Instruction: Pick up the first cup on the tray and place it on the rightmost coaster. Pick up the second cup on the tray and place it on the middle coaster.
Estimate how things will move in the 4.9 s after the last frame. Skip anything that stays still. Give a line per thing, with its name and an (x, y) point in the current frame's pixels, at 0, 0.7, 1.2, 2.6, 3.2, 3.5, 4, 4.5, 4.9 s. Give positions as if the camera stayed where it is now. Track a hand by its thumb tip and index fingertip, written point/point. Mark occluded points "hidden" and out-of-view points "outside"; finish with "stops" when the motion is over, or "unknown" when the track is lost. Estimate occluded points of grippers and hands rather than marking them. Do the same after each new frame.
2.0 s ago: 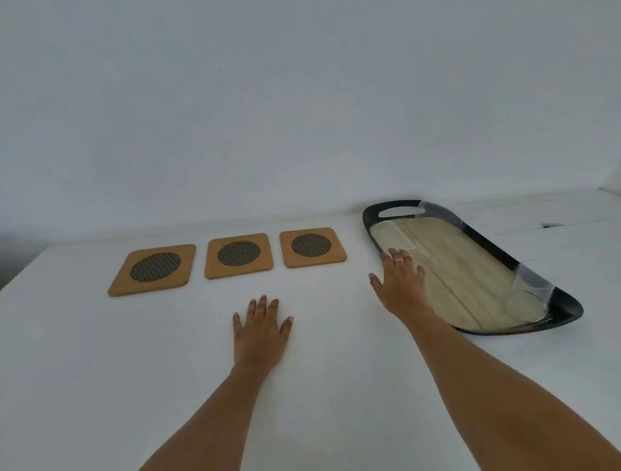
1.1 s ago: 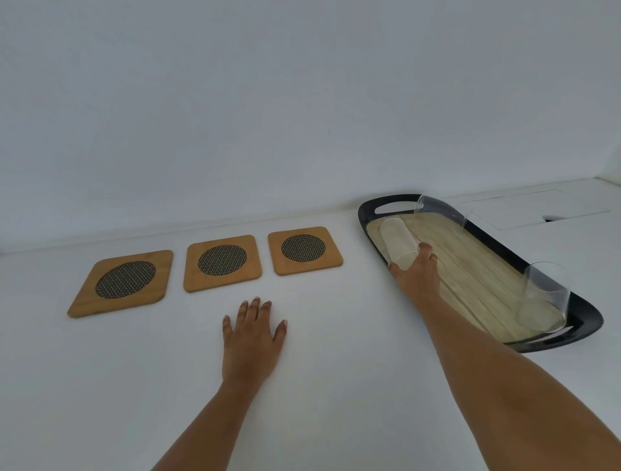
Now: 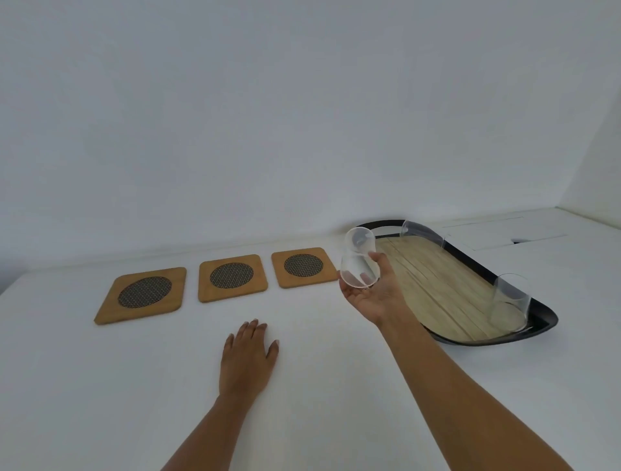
clear drinking glass: (359, 257) (317, 289) (296, 284) (303, 245) stops
left hand: (274, 337)/(263, 317) (247, 353)/(236, 334) (249, 345)/(235, 326) (252, 322)/(239, 308) (251, 321)/(239, 307) (251, 321)/(240, 308) (252, 322)/(240, 309) (266, 329)/(254, 311) (328, 331)/(319, 311)
right hand: (363, 252)/(353, 260) (305, 276)/(305, 277) (275, 295)/(305, 249) (295, 243)/(296, 218) (296, 241)/(295, 220) (295, 243)/(297, 219) (300, 300)/(298, 293) (329, 319)/(331, 302) (416, 297)/(428, 280)

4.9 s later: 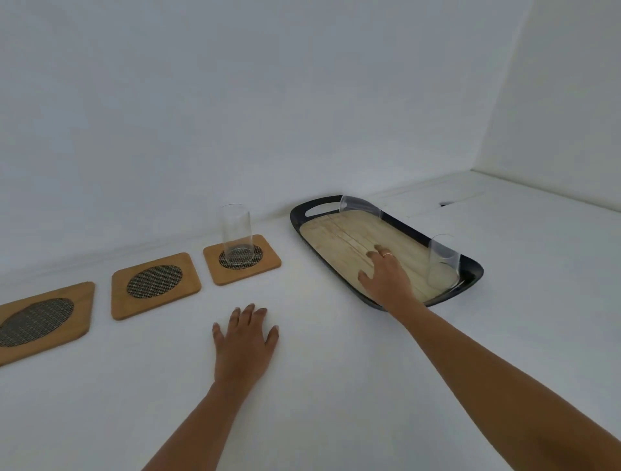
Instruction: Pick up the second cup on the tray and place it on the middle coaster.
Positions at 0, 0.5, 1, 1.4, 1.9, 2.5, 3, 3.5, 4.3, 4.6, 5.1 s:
clear drinking glass: (443, 262) (443, 262) (445, 265) (437, 272) (409, 278) (407, 267) (394, 251) (367, 247) (265, 267) (229, 269) (161, 263)
left hand: (274, 324)/(262, 304) (272, 324)/(262, 304) (272, 324)/(261, 303) (272, 324)/(261, 304) (271, 324)/(261, 303) (271, 325)/(261, 304) (271, 324)/(261, 303) (268, 326)/(259, 305) (141, 350)/(126, 334) (116, 357)/(96, 344) (117, 356)/(97, 344)
right hand: (360, 271)/(368, 252) (409, 275)/(430, 250) (415, 252)/(429, 247) (418, 258)/(423, 259) (432, 256)/(421, 251) (427, 285)/(424, 253) (385, 257)/(413, 233) (363, 227)/(376, 216) (258, 254)/(245, 261) (225, 248)/(207, 267) (144, 270)/(171, 241)

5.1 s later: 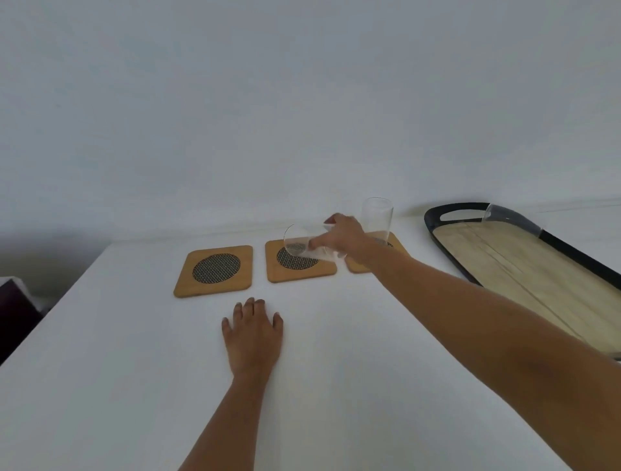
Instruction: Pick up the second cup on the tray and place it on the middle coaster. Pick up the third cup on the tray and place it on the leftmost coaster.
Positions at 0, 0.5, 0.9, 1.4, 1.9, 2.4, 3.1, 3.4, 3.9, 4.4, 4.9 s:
clear drinking glass: (312, 242) (302, 231) (298, 234) stops
left hand: (275, 312)/(259, 298) (275, 311)/(259, 298) (276, 312)/(259, 299) (275, 311)/(259, 299) (275, 311)/(259, 298) (297, 315)/(282, 297) (450, 292)/(434, 269) (457, 290)/(439, 267) stops
right hand: (305, 245)/(323, 224) (286, 227)/(301, 195) (284, 224)/(296, 201) (282, 223)/(297, 200) (290, 273)/(288, 254) (345, 302)/(348, 281) (476, 255)/(489, 237) (488, 237)/(504, 217) (497, 231)/(518, 205) (510, 213)/(517, 209) (474, 222)/(506, 202)

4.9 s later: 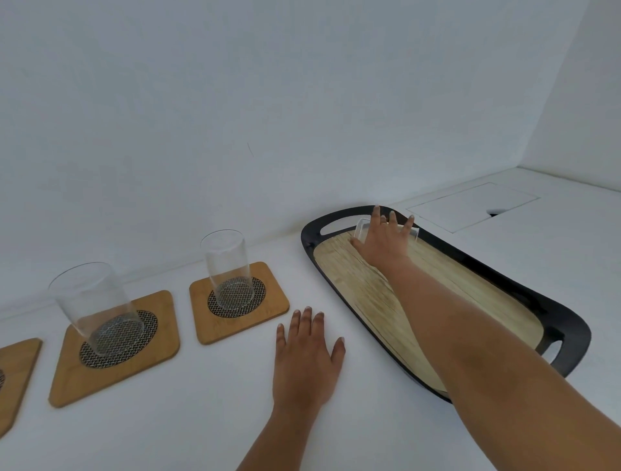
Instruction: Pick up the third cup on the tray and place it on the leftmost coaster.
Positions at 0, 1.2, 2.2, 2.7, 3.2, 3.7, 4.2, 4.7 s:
clear drinking glass: (386, 233) (377, 284) (343, 308) (217, 364) (139, 422) (55, 449) outside outside
left hand: (339, 332)/(318, 304) (328, 379)/(309, 341) outside/(164, 432) outside outside outside outside outside
right hand: (352, 235)/(379, 206) (390, 318)/(403, 273) (344, 284)/(394, 268) (260, 323)/(192, 346) (130, 387)/(79, 424) (14, 447)/outside outside outside

